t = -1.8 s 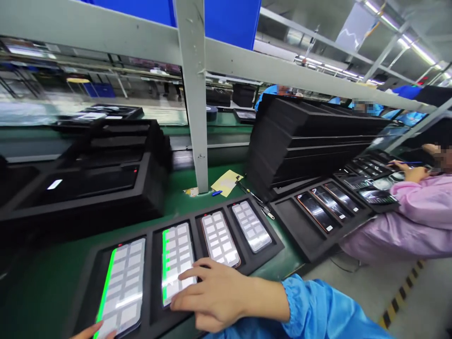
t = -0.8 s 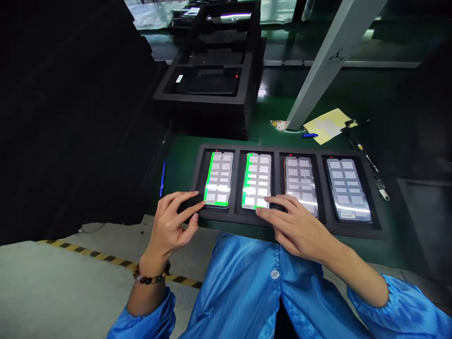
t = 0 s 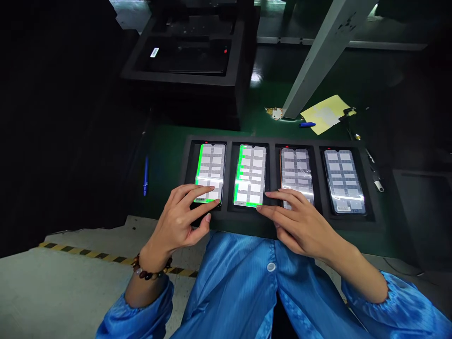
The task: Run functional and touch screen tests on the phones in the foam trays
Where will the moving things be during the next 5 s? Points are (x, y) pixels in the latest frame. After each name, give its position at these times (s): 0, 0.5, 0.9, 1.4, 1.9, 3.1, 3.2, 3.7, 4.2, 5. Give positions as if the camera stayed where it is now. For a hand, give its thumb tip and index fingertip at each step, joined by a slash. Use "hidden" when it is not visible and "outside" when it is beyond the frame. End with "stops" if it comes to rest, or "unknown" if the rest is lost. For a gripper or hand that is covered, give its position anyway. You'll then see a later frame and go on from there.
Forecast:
left hand: (206, 213)/(219, 202) (207, 209)/(220, 196) (205, 187)/(222, 172) (211, 160)/(224, 147) (194, 158)/(204, 146) (205, 160)/(214, 149) (206, 163)/(213, 153) (201, 199)/(214, 186) (193, 206)/(204, 196) (191, 200)/(198, 188)
right hand: (279, 223)/(258, 212) (280, 212)/(260, 199) (277, 187)/(262, 172) (271, 160)/(261, 147) (258, 160)/(249, 147) (259, 162)/(246, 152) (260, 167)/(246, 157) (267, 210)/(249, 196) (270, 222)/(248, 206) (269, 212)/(251, 194)

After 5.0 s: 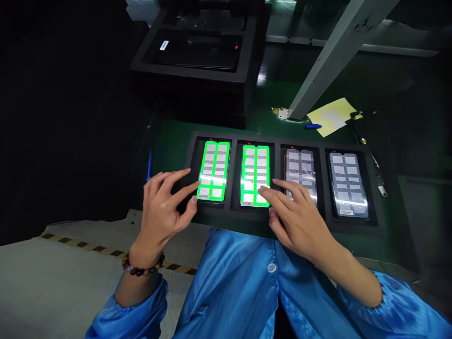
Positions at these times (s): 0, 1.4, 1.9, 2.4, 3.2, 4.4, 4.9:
left hand: (194, 196)/(201, 184) (222, 180)/(227, 168) (203, 175)/(205, 164) (205, 178)/(210, 166) (218, 166)/(224, 153) (210, 159)/(213, 143) (212, 158)/(210, 143)
right hand: (273, 212)/(255, 193) (261, 185)/(248, 173) (272, 182)/(260, 168) (276, 182)/(264, 168) (261, 172)/(250, 159) (304, 216)/(288, 197) (332, 237)/(317, 214)

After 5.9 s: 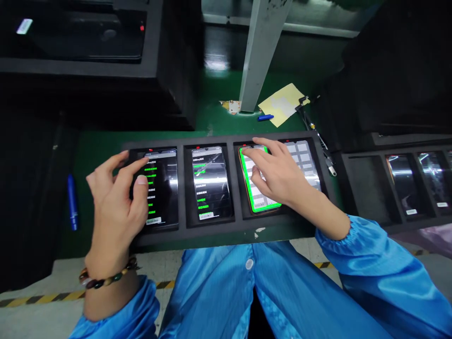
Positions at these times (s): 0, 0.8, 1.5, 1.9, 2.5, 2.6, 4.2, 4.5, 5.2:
right hand: (256, 167)/(242, 155) (284, 226)/(264, 207) (280, 210)/(261, 193) (286, 199)/(268, 183) (265, 190)/(248, 175) (263, 188)/(248, 174) (315, 220)/(299, 200) (335, 218)/(324, 196) (313, 160)/(303, 144)

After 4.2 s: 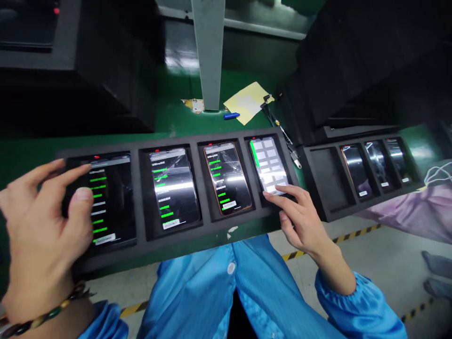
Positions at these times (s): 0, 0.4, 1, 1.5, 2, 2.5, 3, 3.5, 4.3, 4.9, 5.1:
right hand: (282, 213)/(265, 196) (300, 209)/(289, 189) (277, 156)/(268, 141) (278, 153)/(265, 141) (293, 194)/(275, 180) (282, 193)/(265, 182) (290, 201)/(274, 185) (287, 186)/(276, 171) (279, 177)/(271, 157) (271, 167)/(262, 150) (279, 157)/(270, 141)

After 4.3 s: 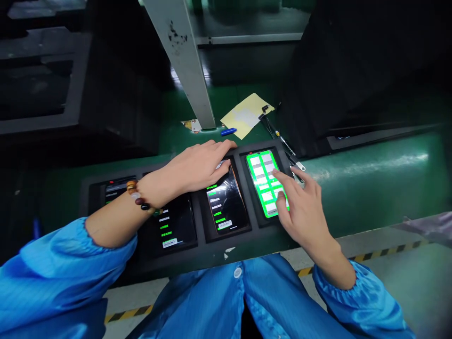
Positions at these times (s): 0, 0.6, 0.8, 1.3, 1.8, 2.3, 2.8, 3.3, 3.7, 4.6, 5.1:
left hand: (230, 160)/(233, 148) (205, 168)/(211, 152) (142, 193)/(149, 164) (66, 239)/(61, 215) (84, 225)/(77, 200) (84, 223)/(79, 204) (85, 216)/(80, 193) (124, 222)/(136, 202) (163, 208)/(173, 185) (168, 198)/(178, 177) (166, 207)/(178, 185)
right hand: (277, 195)/(268, 173) (269, 184)/(258, 166) (277, 173)/(267, 155) (281, 171)/(271, 152) (267, 183)/(252, 169) (285, 172)/(274, 157) (285, 172)/(273, 157) (257, 194)/(244, 177) (233, 193)/(221, 177) (229, 186)/(215, 173) (232, 192)/(217, 179)

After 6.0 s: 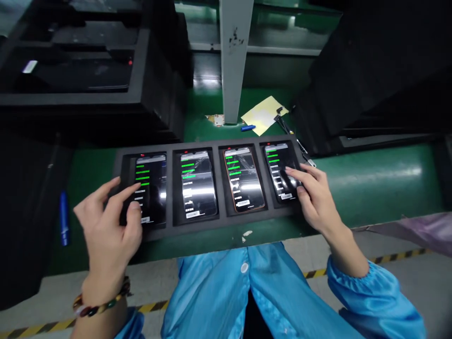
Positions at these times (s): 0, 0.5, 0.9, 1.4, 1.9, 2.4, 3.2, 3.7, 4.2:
left hand: (140, 203)/(142, 186) (139, 204)/(139, 186) (130, 208)/(137, 190) (135, 207)/(142, 191) (135, 208)/(140, 191) (140, 209)/(146, 188) (132, 193)/(136, 189) (128, 198)/(132, 180) (188, 205)/(179, 187)
right hand: (299, 189)/(286, 170) (269, 197)/(248, 180) (218, 201)/(200, 188) (299, 185)/(289, 166) (264, 192)/(246, 173) (245, 191)/(227, 172) (276, 181)/(289, 155) (274, 180)/(287, 152) (226, 178)/(227, 142)

